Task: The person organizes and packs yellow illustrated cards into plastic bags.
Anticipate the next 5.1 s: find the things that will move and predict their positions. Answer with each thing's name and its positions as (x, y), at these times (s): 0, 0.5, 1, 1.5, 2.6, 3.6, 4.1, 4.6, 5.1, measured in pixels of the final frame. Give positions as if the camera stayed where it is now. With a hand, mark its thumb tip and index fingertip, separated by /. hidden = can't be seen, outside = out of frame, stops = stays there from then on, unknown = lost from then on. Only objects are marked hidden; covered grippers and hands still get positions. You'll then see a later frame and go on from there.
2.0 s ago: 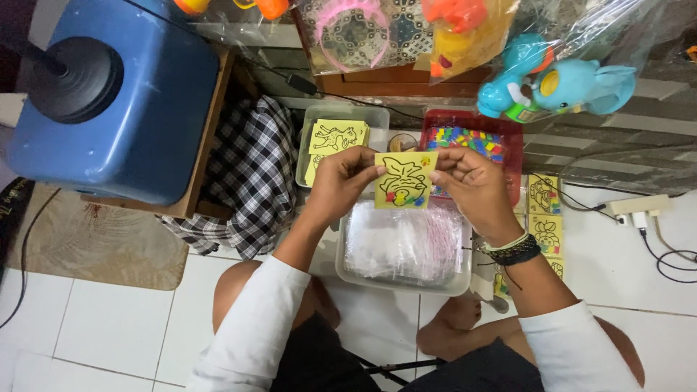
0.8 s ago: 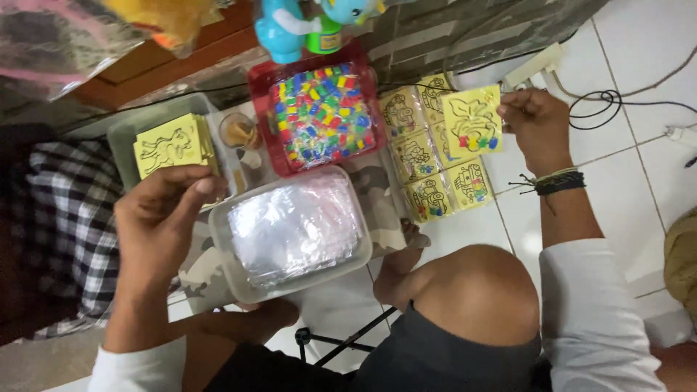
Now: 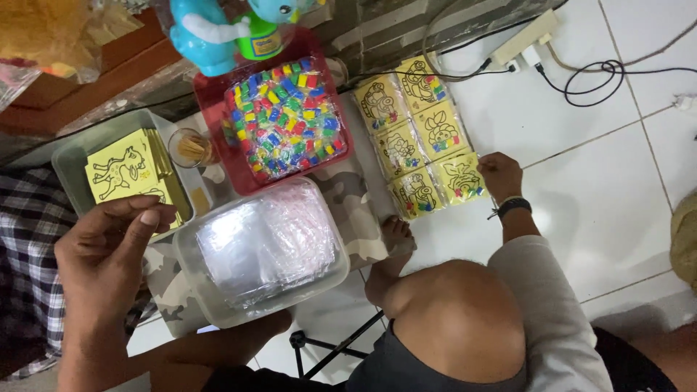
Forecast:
yellow deer card: (122, 169) (122, 169) (122, 169) (122, 169) (122, 169) (122, 169) (122, 169) (119, 176) (73, 199)
clear plastic bag: hidden hidden hidden (293, 216) (268, 205) (275, 220) (264, 196) (74, 204) (57, 198)
left hand: (151, 217)/(149, 204) (169, 221)/(168, 209) (190, 230)/(193, 215) (269, 238)/(257, 211) (193, 257)/(189, 253) (212, 264)/(214, 254) (174, 253)/(174, 242) outside outside
right hand: (481, 170)/(480, 165) (474, 169)/(471, 164) (491, 93)/(486, 81) (260, 222)/(251, 210) (235, 207)/(234, 198) (205, 261)/(201, 246) (187, 222)/(181, 205) (153, 189)/(134, 164) (77, 168)/(81, 169)

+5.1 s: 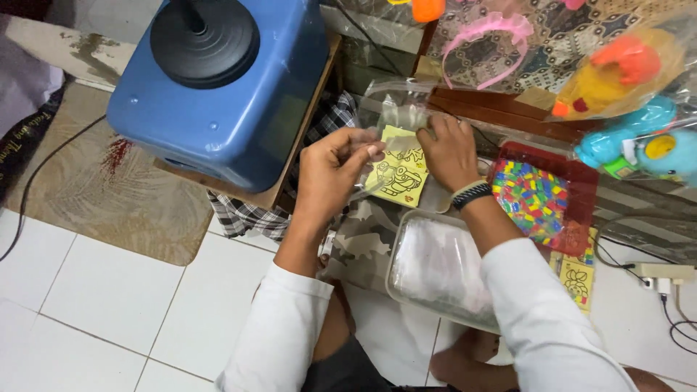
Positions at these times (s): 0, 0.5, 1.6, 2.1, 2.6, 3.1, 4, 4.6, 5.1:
yellow deer card: (403, 146) (507, 213) (586, 201) (536, 228) (516, 240) (489, 205) (491, 203) (509, 219) (510, 209)
clear plastic bag: (390, 136) (441, 148) (526, 232) (552, 228) (536, 234) (506, 199) (510, 197) (529, 215) (531, 202)
strip of colored sand packets: hidden hidden hidden hidden hidden (562, 201) (644, 188) (610, 213) (513, 222)
left hand: (378, 151)/(381, 137) (425, 165)/(427, 150) (519, 238)/(529, 225) (515, 242)/(519, 230) (514, 251)/(518, 242) (487, 213)/(480, 212) (487, 210)/(468, 212) (502, 227)/(506, 220) (504, 217)/(495, 218)
right hand: (424, 133)/(425, 135) (535, 218)/(565, 176) (662, 211)/(657, 209) (604, 228)/(612, 224) (570, 230)/(570, 226) (570, 204)/(570, 195) (665, 201)/(668, 190) (627, 227)/(616, 222) (686, 192)/(692, 178)

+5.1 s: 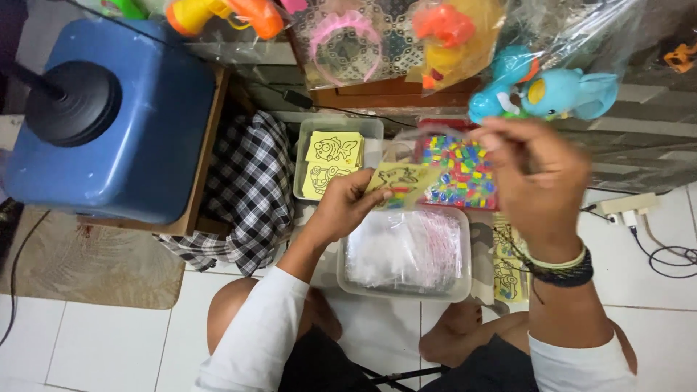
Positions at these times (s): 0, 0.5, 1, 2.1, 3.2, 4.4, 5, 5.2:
yellow deer card: (401, 185) (352, 158) (348, 160) (398, 179) (404, 185) (412, 199) (409, 205) (413, 205)
clear plastic bag: (406, 174) (354, 146) (352, 146) (404, 166) (411, 169) (413, 187) (417, 186) (419, 192)
strip of colored sand packets: (396, 196) (357, 170) (349, 173) (398, 190) (407, 198) (417, 209) (409, 217) (414, 218)
left hand: (388, 194)/(379, 196) (347, 171)/(341, 168) (337, 173)/(336, 167) (383, 188)/(377, 188) (394, 196)/(389, 197) (400, 195)/(405, 174) (389, 179)/(385, 139) (408, 189)/(404, 160)
right hand: (482, 134)/(480, 121) (404, 157)/(406, 148) (416, 151)/(422, 149) (481, 131)/(485, 121) (422, 161)/(418, 156) (435, 175)/(438, 179) (455, 171)/(440, 178) (459, 168)/(446, 181)

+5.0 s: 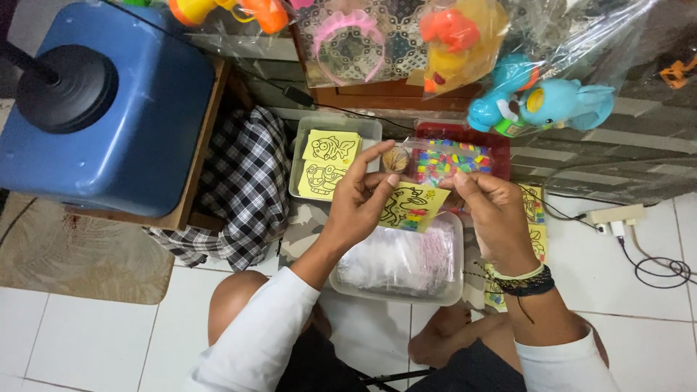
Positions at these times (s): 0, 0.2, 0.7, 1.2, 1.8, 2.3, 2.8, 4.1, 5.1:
yellow deer card: (413, 207) (418, 208) (418, 211) (409, 201) (407, 198) (408, 204) (412, 194) (569, 253) (501, 279)
clear plastic bag: (420, 188) (424, 195) (426, 194) (416, 187) (407, 198) (408, 204) (412, 194) (571, 254) (501, 279)
strip of colored sand packets: (412, 219) (420, 221) (421, 226) (413, 213) (411, 209) (413, 215) (418, 210) (575, 265) hidden
left hand: (393, 180)/(390, 141) (412, 192)/(410, 162) (405, 192)/(405, 197) (397, 189)/(406, 167) (395, 191)/(397, 178) (397, 195)/(394, 190) (389, 188)/(388, 181) (380, 201)/(383, 186) (379, 203)/(381, 190)
right hand: (459, 175)/(443, 182) (463, 172)/(449, 184) (463, 171)/(450, 183) (452, 187)/(470, 143) (437, 194)/(438, 186) (437, 190)/(437, 184) (438, 195)/(444, 177) (584, 266)/(588, 258) (505, 286)/(513, 281)

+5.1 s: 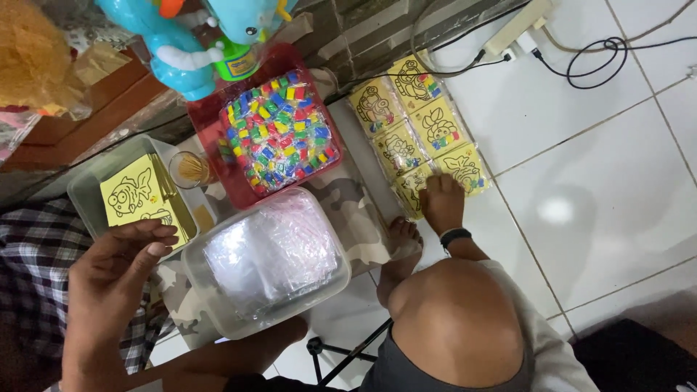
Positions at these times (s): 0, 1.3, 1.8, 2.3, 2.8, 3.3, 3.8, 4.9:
yellow deer card: (415, 188) (365, 240) stops
clear plastic bag: (415, 188) (365, 240) stops
clear plastic bag: hidden (289, 236) (278, 235) (233, 247) (205, 252) (213, 271) outside outside
left hand: (158, 249)/(156, 229) (196, 259)/(190, 232) (199, 260)/(192, 234) (210, 250)/(214, 239) (208, 256)/(214, 243) (193, 269)/(192, 260) outside outside
right hand: (425, 191)/(429, 182) (288, 237)/(303, 207) (290, 219)/(289, 218) (228, 231)/(218, 201) (201, 238)/(185, 211) (201, 254)/(199, 247) (164, 203)/(155, 185) (147, 190)/(152, 185)

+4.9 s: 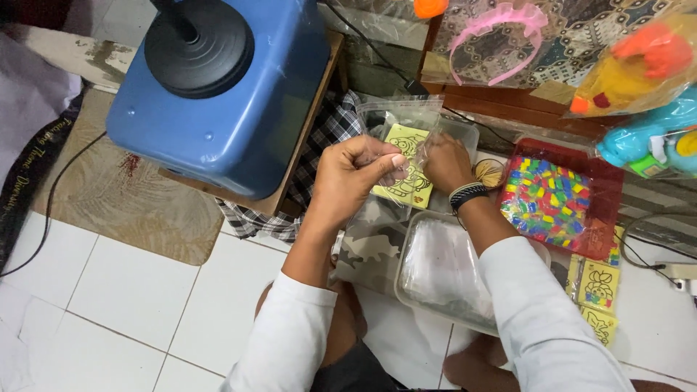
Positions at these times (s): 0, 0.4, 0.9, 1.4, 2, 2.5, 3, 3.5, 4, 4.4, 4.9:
clear plastic bag: (394, 147) (403, 146) (486, 207) (525, 256) (519, 250) (531, 254) (531, 240) (498, 210) (502, 207) (505, 200) (531, 223)
yellow big-eyed fish card: (407, 145) (445, 160) (646, 208) (610, 218) (594, 231) (529, 266) (534, 253) (498, 222) (502, 220) (503, 217) (536, 238)
strip of colored sand packets: hidden hidden hidden hidden hidden hidden hidden (554, 204) (562, 202) (648, 191) (652, 214)
left hand: (404, 161)/(400, 151) (412, 158)/(407, 149) (482, 211)/(479, 213) (525, 252)/(527, 243) (520, 254)/(520, 239) (532, 257)/(528, 248) (509, 252)/(502, 243) (484, 222)/(479, 216) (486, 220)/(483, 216) (488, 215)/(485, 212) (512, 235)/(499, 233)
right hand: (424, 156)/(426, 155) (449, 168)/(456, 164) (669, 225)/(664, 218) (641, 228)/(645, 210) (636, 226)/(642, 204) (554, 257)/(558, 249) (578, 244)/(583, 241) (547, 217)/(546, 197) (572, 203)/(568, 199) (683, 200)/(696, 178) (686, 222)/outside

